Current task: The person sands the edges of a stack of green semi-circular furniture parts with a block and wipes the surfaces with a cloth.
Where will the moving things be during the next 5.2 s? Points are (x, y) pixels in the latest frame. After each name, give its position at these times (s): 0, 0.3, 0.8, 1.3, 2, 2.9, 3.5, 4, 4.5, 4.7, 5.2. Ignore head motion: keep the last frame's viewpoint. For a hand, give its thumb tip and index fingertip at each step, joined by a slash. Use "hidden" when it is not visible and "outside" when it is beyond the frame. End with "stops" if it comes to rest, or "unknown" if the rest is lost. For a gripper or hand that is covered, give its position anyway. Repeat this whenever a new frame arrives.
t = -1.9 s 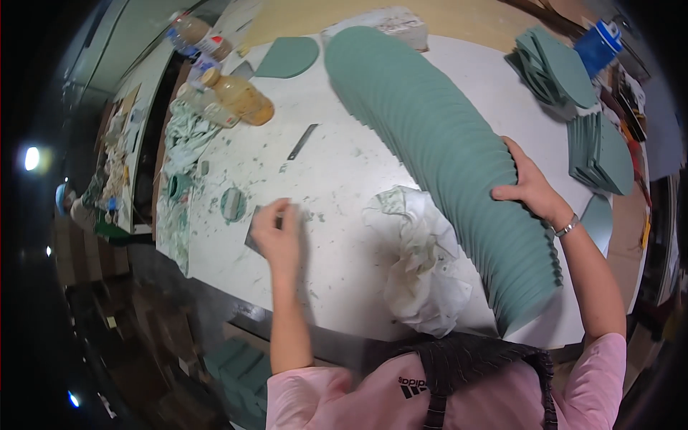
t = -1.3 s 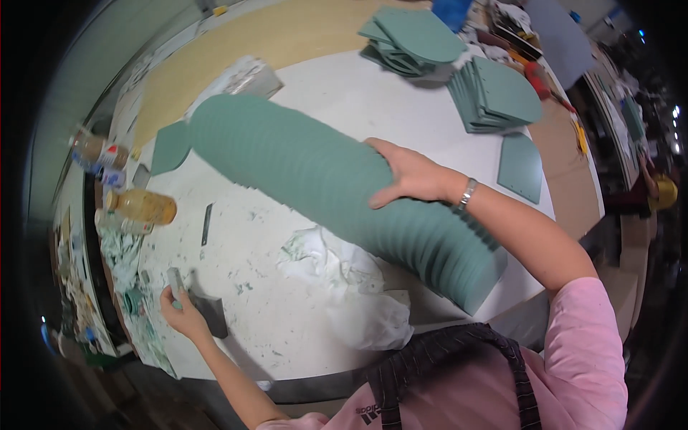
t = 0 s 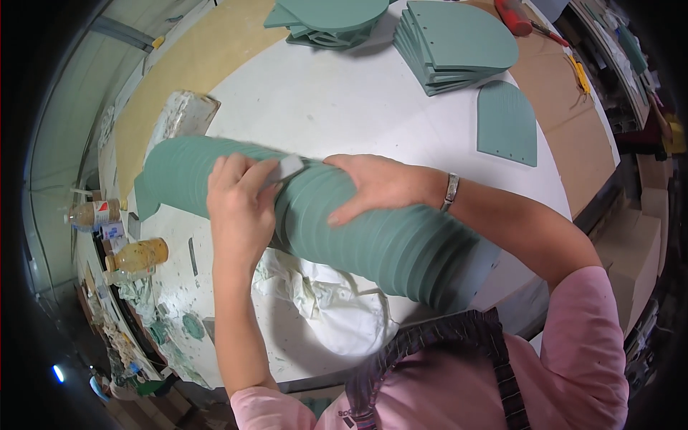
small light gray sanding block: (282, 171) (283, 172) (258, 161) (248, 245) (228, 200) (212, 216) (211, 192) (226, 237) (223, 237) (185, 211) (176, 192)
left hand: (269, 186)/(272, 162) (275, 187)/(273, 166) (265, 180)/(258, 159) (259, 260)/(244, 245) (236, 215)/(224, 200) (228, 226)/(215, 215) (230, 201)/(219, 189) (248, 236)/(231, 229) (240, 230)/(231, 229) (209, 205)/(196, 204) (197, 192)/(187, 187)
right hand: (337, 223)/(327, 172) (335, 220)/(324, 179) (337, 222)/(326, 179) (340, 220)/(328, 175) (303, 212)/(309, 147) (301, 215)/(309, 147) (299, 215)/(308, 143) (303, 213)/(308, 145) stops

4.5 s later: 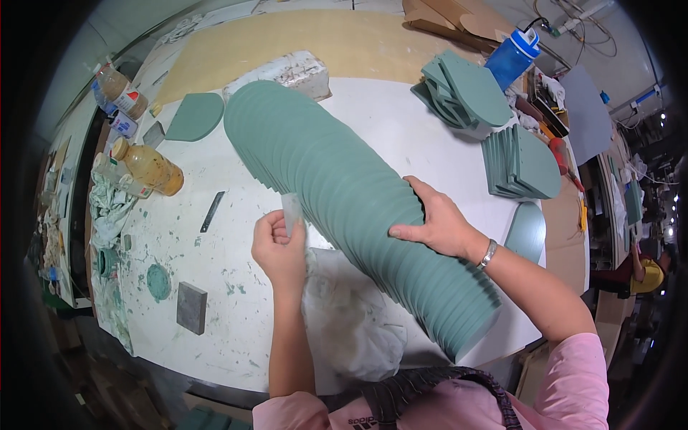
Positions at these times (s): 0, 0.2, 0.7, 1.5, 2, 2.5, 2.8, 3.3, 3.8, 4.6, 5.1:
white cloth: (349, 317) (349, 317) (349, 317) (349, 317) (349, 317) (369, 321) (323, 153) (295, 219) (327, 123) (295, 245) (259, 260)
small light gray sanding block: (291, 212) (282, 160) (294, 137) (248, 157) (162, 262) (167, 289) stops
left hand: (298, 216)/(287, 209) (292, 173)/(279, 162) (292, 153)/(285, 141) (266, 165)/(256, 166) (176, 266)/(167, 263) (365, 324)/(364, 299) (341, 190)/(368, 166) (282, 204)/(297, 186) (361, 152)/(377, 146) (309, 257)/(308, 230) (294, 288)/(287, 268)

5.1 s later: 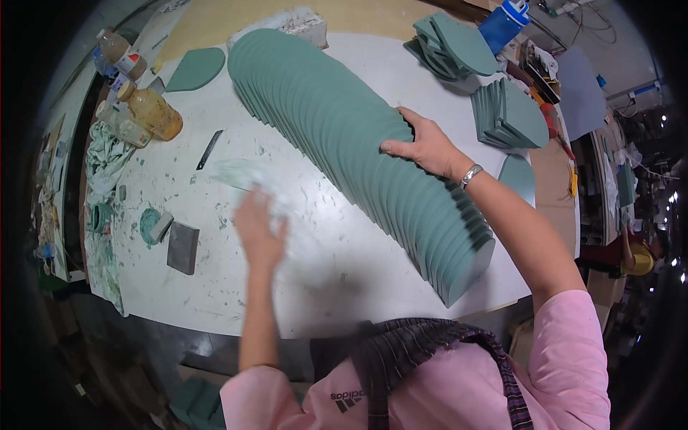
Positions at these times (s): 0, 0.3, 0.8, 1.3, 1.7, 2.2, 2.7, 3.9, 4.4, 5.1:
white cloth: (258, 193) (363, 225) (329, 161) (320, 172) (320, 152) (318, 92) (314, 87) (306, 198) stops
small light gray sanding block: (161, 227) (161, 227) (161, 227) (161, 227) (161, 227) (161, 227) hidden (164, 227) (221, 139) (355, 78)
left hand: (290, 224)/(285, 202) (338, 223)/(350, 201) (325, 184)/(340, 159) (322, 199)/(337, 164) (316, 181)/(333, 147) (329, 106)/(352, 95) (310, 104)/(339, 94) (163, 237)/(157, 227) (215, 165)/(214, 138) (324, 97)/(352, 80)
right hand: (388, 147)/(398, 120) (390, 149)/(401, 123) (389, 149)/(400, 124) (385, 150)/(395, 124) (384, 150)/(398, 119) (378, 151)/(398, 125) (374, 154)/(394, 123) (386, 154)/(400, 118) (387, 157)/(403, 120) (382, 163)/(397, 121)

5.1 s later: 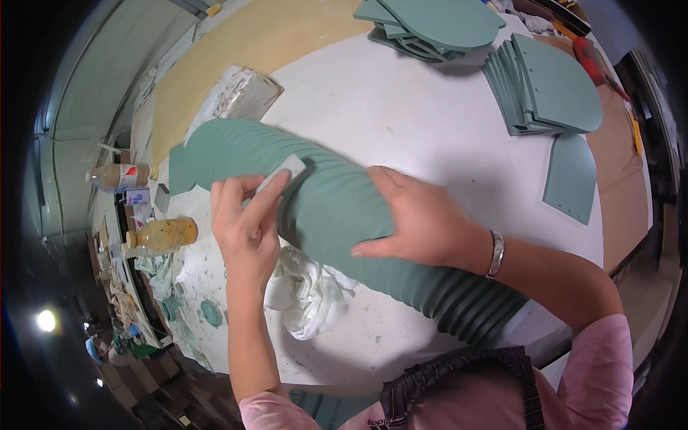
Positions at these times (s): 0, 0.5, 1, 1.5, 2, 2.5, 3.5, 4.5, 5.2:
small light gray sanding block: (282, 175) (283, 159) (266, 203) (255, 220) (312, 215) (316, 232) (288, 174) (264, 216) (231, 150)
left hand: (270, 201)/(285, 172) (271, 192)/(282, 160) (254, 225)/(264, 204) (251, 242)/(253, 218) (299, 244)/(312, 218) (303, 261)/(320, 231) (281, 200)/(287, 180) (267, 238)/(259, 214) (232, 174)/(227, 153)

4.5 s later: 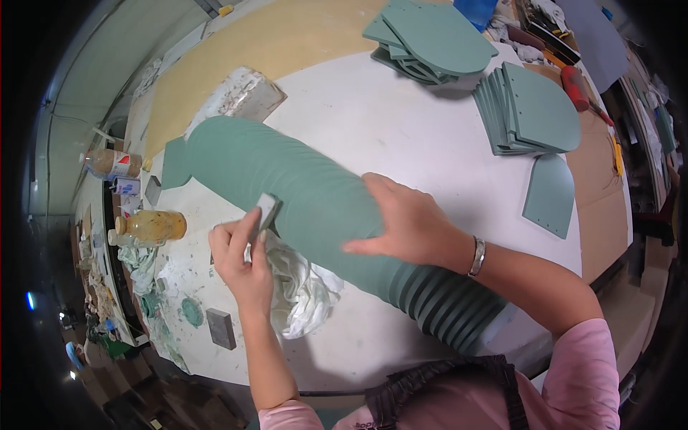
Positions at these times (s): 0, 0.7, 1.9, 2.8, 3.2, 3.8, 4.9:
small light gray sanding block: (263, 212) (227, 147) (195, 188) (209, 128) (214, 224) (196, 142) (211, 221)
left hand: (262, 235)/(257, 210) (233, 170)/(231, 149) (208, 199)/(192, 185) (222, 139)/(227, 122) (228, 231)/(217, 223) (212, 150)/(211, 137) (235, 231)/(224, 205)
right hand: (351, 250)/(371, 190) (359, 248)/(371, 183) (360, 247)/(365, 181) (359, 252)/(365, 181) (362, 250)/(367, 184) stops

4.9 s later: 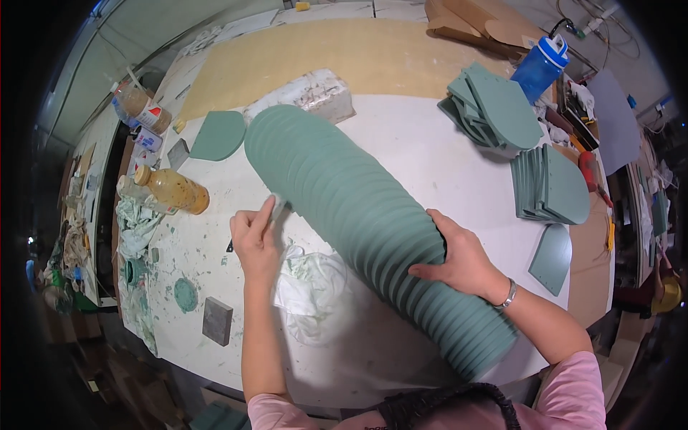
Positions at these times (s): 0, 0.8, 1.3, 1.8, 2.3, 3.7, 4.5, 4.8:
white cloth: (314, 293) (314, 293) (314, 293) (314, 293) (297, 149) (267, 124) (250, 206) (254, 117)
small light gray sanding block: (276, 206) (280, 221) (262, 219) (180, 299) stops
left hand: (271, 225)/(273, 195) (292, 227)/(278, 206) (273, 223)/(255, 211) (188, 297)/(173, 290) (298, 156)/(302, 126) (260, 123)/(280, 105) (229, 215)/(241, 193) (259, 130)/(275, 105)

